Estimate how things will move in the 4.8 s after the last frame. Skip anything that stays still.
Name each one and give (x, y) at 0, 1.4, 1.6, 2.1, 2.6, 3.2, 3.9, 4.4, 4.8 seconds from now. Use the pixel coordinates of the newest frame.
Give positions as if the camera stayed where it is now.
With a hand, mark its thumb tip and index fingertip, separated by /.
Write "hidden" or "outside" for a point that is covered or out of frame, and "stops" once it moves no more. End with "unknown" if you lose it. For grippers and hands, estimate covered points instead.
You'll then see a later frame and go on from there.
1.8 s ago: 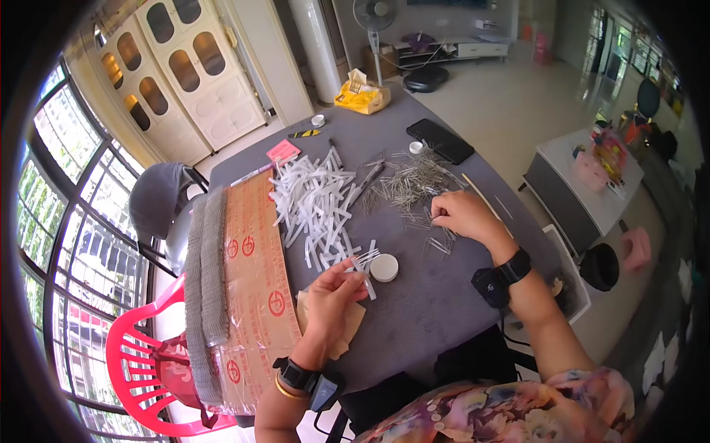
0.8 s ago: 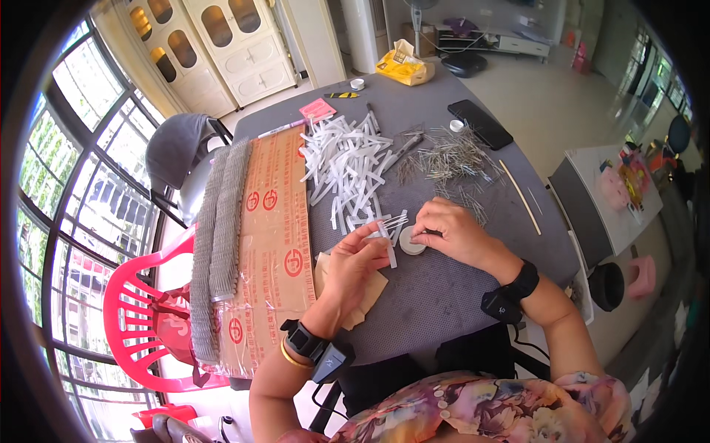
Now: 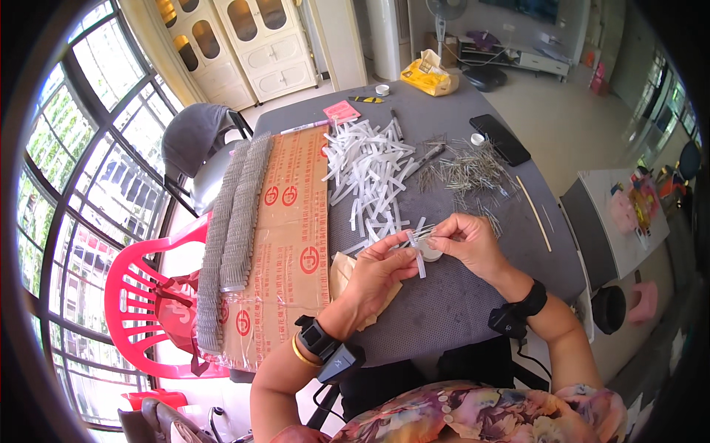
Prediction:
white plastic comb strip: (417, 254) (402, 253) (401, 251) (400, 252) (404, 243) (403, 244) (413, 248) stops
thin metal pin: hidden hidden hidden (451, 216) (453, 212) (454, 216) (429, 242) stops
left hand: (407, 248)/(409, 232) (399, 250)/(397, 233) (397, 247)/(395, 230) (395, 244)/(395, 229) (399, 239)/(395, 221) (399, 242)/(396, 225) (409, 246)/(408, 230) stops
right hand: (433, 238)/(436, 237) (465, 206)/(474, 203) (472, 199)/(481, 197) (452, 214)/(459, 213) (450, 211)/(452, 211) (458, 216)/(457, 213) (440, 236)/(439, 234) (433, 236)/(433, 236) (433, 241)/(428, 225)

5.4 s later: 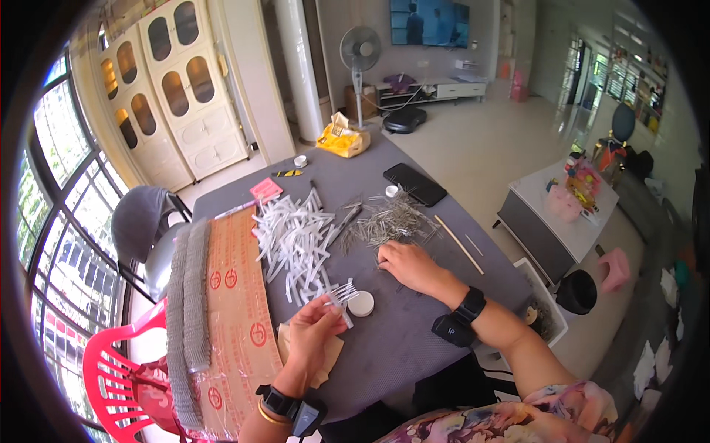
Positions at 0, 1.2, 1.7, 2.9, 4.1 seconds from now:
thin metal pin: hidden (375, 262) (363, 293) (356, 301) hidden
right hand: (381, 261)/(387, 258) (374, 268)/(374, 265) (366, 290)/(368, 285) (364, 295)/(365, 291) (381, 268)/(383, 258)

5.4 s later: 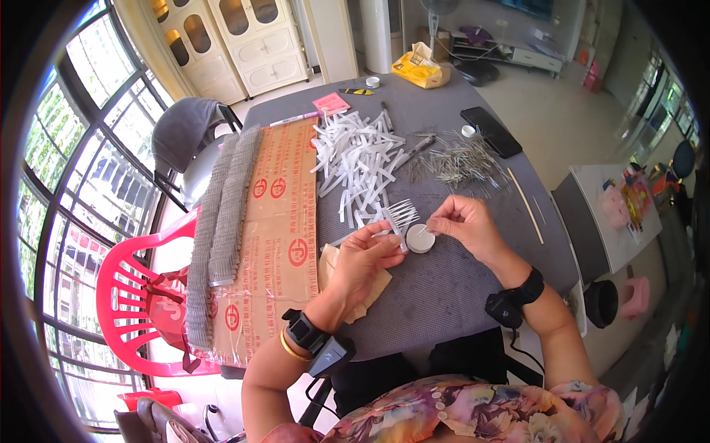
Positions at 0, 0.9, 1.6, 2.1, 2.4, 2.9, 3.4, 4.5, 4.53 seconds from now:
thin metal pin: hidden hidden hidden hidden hidden (450, 189) (454, 205) stops
right hand: (432, 219)/(434, 218) (420, 231)/(425, 230) (461, 210)/(467, 206) (462, 206)/(458, 204) (446, 211)/(446, 207) (455, 185)/(445, 174) (457, 186)/(454, 182) (453, 207)/(447, 187) (452, 208)/(446, 188)

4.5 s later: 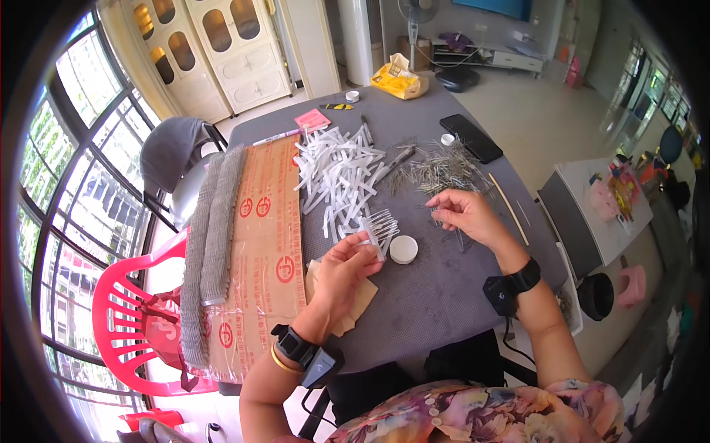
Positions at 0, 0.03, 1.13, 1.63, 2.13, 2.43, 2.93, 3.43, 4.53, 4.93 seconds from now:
thin metal pin: (434, 214) (433, 212) (400, 250) (406, 241) (395, 244) (395, 244) hidden hidden hidden hidden
thin metal pin: hidden hidden hidden hidden hidden hidden hidden (418, 203) (399, 249) (406, 245)
right hand: (434, 216)/(428, 197) (434, 217)/(427, 198) (406, 243)/(415, 235) (410, 234)/(416, 232) (406, 240)/(409, 238) (404, 241)/(408, 240) (415, 210)/(414, 202) (416, 205)/(417, 200) (406, 242)/(413, 236) (411, 236)/(415, 235)

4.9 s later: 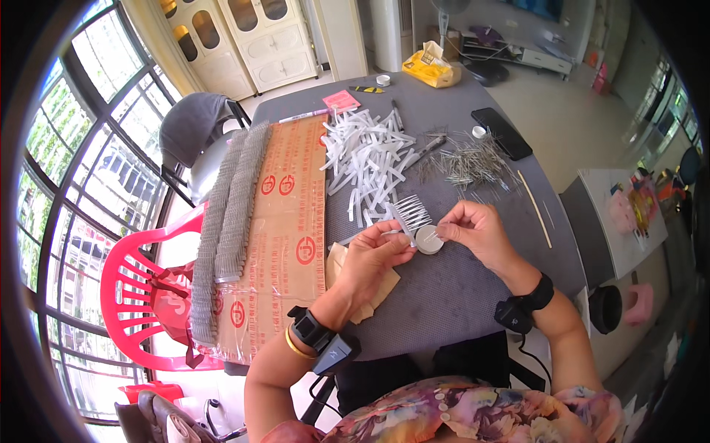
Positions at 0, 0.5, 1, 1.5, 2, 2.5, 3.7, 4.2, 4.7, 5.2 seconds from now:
thin metal pin: hidden hidden hidden hidden (452, 217) (428, 237) (431, 231) (421, 233) stops
right hand: (440, 226)/(443, 225) (434, 231)/(437, 230) (430, 236)/(433, 234) (482, 202)/(487, 199) (458, 214)/(461, 210) (437, 228)/(442, 222) (438, 225)/(443, 221) (433, 229)/(436, 229) stops

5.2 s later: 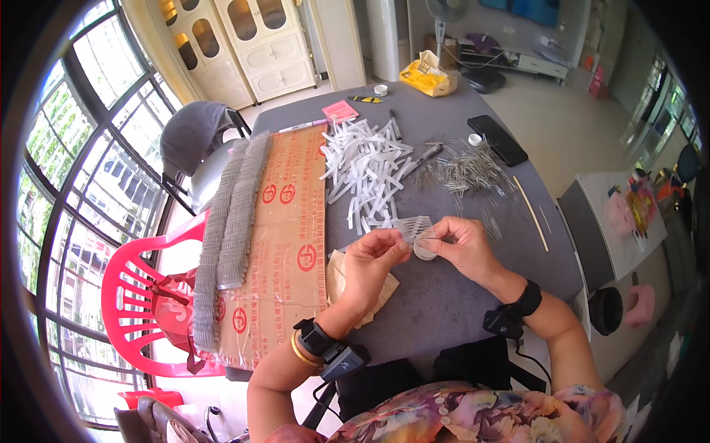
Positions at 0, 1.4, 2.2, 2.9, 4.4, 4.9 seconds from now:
thin metal pin: hidden hidden (427, 239) (425, 243) (413, 243) (413, 241)
right hand: (426, 238)/(429, 237) (443, 221)/(440, 213) (433, 232)/(439, 227) (432, 236)/(439, 231) (424, 241)/(429, 239) (419, 238)/(430, 242)

